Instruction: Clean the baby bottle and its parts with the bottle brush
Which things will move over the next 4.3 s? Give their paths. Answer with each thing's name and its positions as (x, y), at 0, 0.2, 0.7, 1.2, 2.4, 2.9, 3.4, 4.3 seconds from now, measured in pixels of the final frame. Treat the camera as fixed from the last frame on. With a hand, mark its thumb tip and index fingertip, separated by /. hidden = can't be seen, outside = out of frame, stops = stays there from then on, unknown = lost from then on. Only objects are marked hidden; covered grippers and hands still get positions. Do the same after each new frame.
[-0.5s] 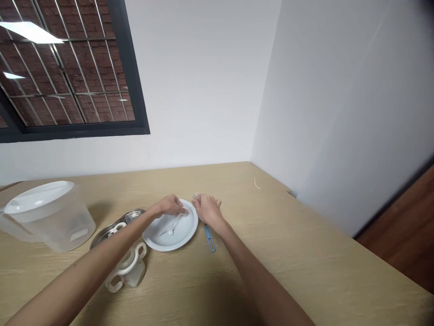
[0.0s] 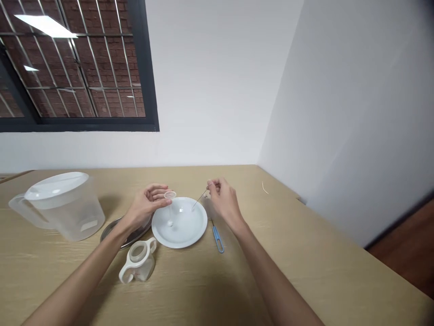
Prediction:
clear nipple with weighted straw: (170, 200) (155, 203) (153, 210) (153, 215) (146, 222) (152, 232) (152, 237) (156, 245)
thin wire straw brush: (200, 197) (189, 182) (159, 187) (155, 190) (143, 208) (147, 207) (152, 205) (160, 200)
left hand: (171, 202)/(167, 189) (158, 208)/(151, 193) (155, 217)/(148, 204) (155, 220)/(150, 207) (144, 215)/(139, 203) (148, 226)/(149, 215) (154, 241)/(155, 223) (156, 259)/(159, 222)
right hand: (209, 181)/(208, 186) (205, 163)/(205, 168) (177, 159)/(179, 163) (170, 164)/(168, 168) (138, 195)/(138, 201) (138, 191)/(139, 197) (154, 169)/(156, 178) (173, 155)/(173, 165)

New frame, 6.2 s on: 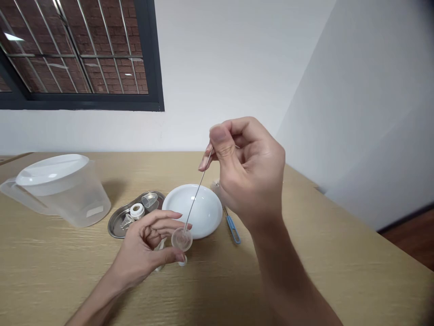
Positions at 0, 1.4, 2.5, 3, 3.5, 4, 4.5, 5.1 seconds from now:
clear nipple with weighted straw: (182, 242) (172, 232) (180, 243) (176, 238) (177, 237) (171, 234) (173, 232) (161, 221)
thin wire straw brush: (197, 190) (170, 203) (197, 188) (189, 190) (187, 190) (171, 206) (167, 208) (162, 207)
left hand: (186, 255)/(180, 218) (172, 231)/(166, 201) (186, 264)/(176, 215) (183, 253)/(172, 212) (184, 253)/(173, 211) (178, 238)/(166, 208) (174, 230)/(163, 202) (159, 220)/(159, 203)
right hand: (214, 123)/(214, 141) (160, 173)/(163, 183) (223, 122)/(222, 138) (208, 128)/(210, 144) (206, 133)/(205, 146) (169, 161)/(174, 174) (157, 181)/(162, 191) (155, 190)/(154, 201)

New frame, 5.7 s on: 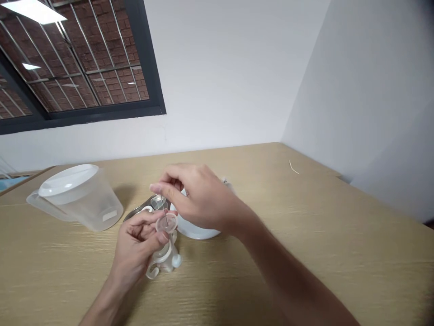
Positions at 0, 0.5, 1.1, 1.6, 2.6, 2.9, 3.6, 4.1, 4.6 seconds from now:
clear nipple with weighted straw: (168, 230) (177, 236) (181, 234) (175, 231) (188, 240) (180, 238) (176, 234) (164, 230) (182, 258)
thin wire straw brush: (164, 210) (174, 201) (192, 185) (169, 199) (199, 182) (188, 191) (170, 203) (156, 215) (166, 221)
left hand: (166, 231)/(161, 214) (180, 244)/(172, 226) (185, 248)/(175, 225) (179, 237)/(169, 216) (191, 254)/(183, 238) (184, 249)/(174, 230) (178, 239)/(169, 219) (157, 229)/(155, 214) (172, 266)/(174, 244)
right hand: (154, 185)/(161, 200) (170, 159)/(177, 175) (214, 117)/(211, 141) (169, 153)/(177, 170) (217, 109)/(215, 135) (200, 122)/(199, 149) (167, 159)/(172, 176) (147, 198)/(153, 213) (155, 176)/(163, 197)

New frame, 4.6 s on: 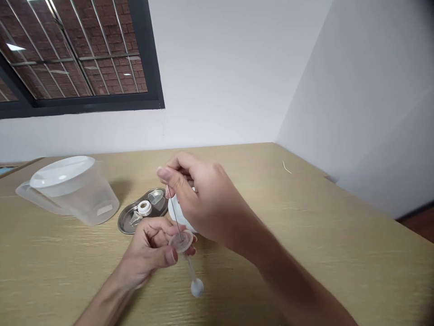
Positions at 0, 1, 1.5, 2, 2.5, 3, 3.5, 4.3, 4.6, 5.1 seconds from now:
clear nipple with weighted straw: (184, 249) (92, 192) (145, 199) (159, 200) (158, 208) stops
thin wire straw brush: (174, 211) (241, 153) (262, 155) (261, 159) (243, 150) (202, 190) (203, 206) stops
blue-handled bottle brush: (233, 209) (233, 209) (233, 209) (233, 209) (233, 209) (233, 209) (233, 209) (233, 203) (236, 190) (249, 169)
left hand: (177, 255)/(177, 235) (91, 188)/(85, 181) (151, 197)/(145, 196) (167, 198)/(165, 196) (153, 190)/(155, 196) (114, 200)/(135, 212) (125, 207)/(139, 217) (161, 268)/(168, 225) (158, 273)/(167, 228) (152, 270)/(165, 226)
right hand: (163, 167)/(169, 188) (296, 77)/(278, 107) (304, 73)/(286, 103) (297, 73)/(274, 108) (263, 94)/(252, 120) (214, 161)/(216, 167) (225, 186)/(226, 194) (237, 216)/(244, 217) (241, 197)/(244, 199) (250, 181)/(259, 180)

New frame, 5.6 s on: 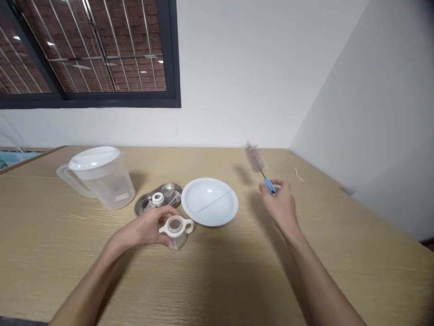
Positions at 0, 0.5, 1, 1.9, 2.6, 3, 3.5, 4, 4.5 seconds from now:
baby bottle with white handles: (176, 232) (176, 232) (176, 231) (179, 232) (180, 231) (180, 230) (180, 231) (177, 220) (164, 196)
blue-handled bottle brush: (262, 173) (261, 174) (261, 173) (260, 174) (259, 174) (259, 175) (259, 174) (259, 172) (234, 178)
left hand: (176, 248)/(180, 219) (169, 251)/(178, 223) (173, 246)/(179, 226) (180, 249)/(188, 220) (183, 244)/(185, 220) (183, 245)/(186, 219) (179, 250)/(186, 220) (178, 235)/(178, 210) (167, 203)/(161, 187)
right hand: (261, 184)/(269, 182) (261, 184)/(269, 183) (261, 185)/(269, 183) (260, 185)/(269, 183) (261, 185)/(269, 183) (260, 185)/(268, 183) (260, 185)/(268, 183) (271, 181)/(265, 193) (244, 191)/(242, 186)

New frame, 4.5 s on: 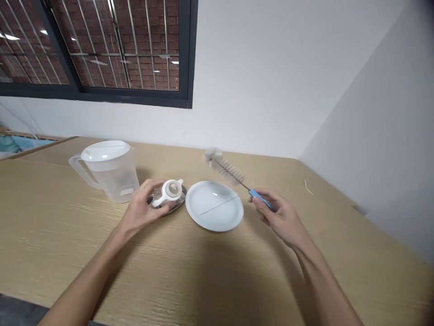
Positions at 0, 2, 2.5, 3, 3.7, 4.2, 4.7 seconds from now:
baby bottle with white handles: (170, 195) (177, 214) (177, 218) (176, 208) (173, 202) stops
blue-handled bottle brush: (242, 184) (239, 173) (242, 187) (240, 199) (239, 213) (237, 218) (231, 213)
left hand: (173, 202)/(168, 185) (175, 208)/(178, 196) (177, 204)/(183, 195) (184, 217)/(185, 193) (174, 209)/(180, 190) (174, 211)/(183, 191) (179, 213)/(183, 192)
right hand: (253, 198)/(250, 193) (253, 176)/(260, 177) (256, 191)/(266, 193) unknown

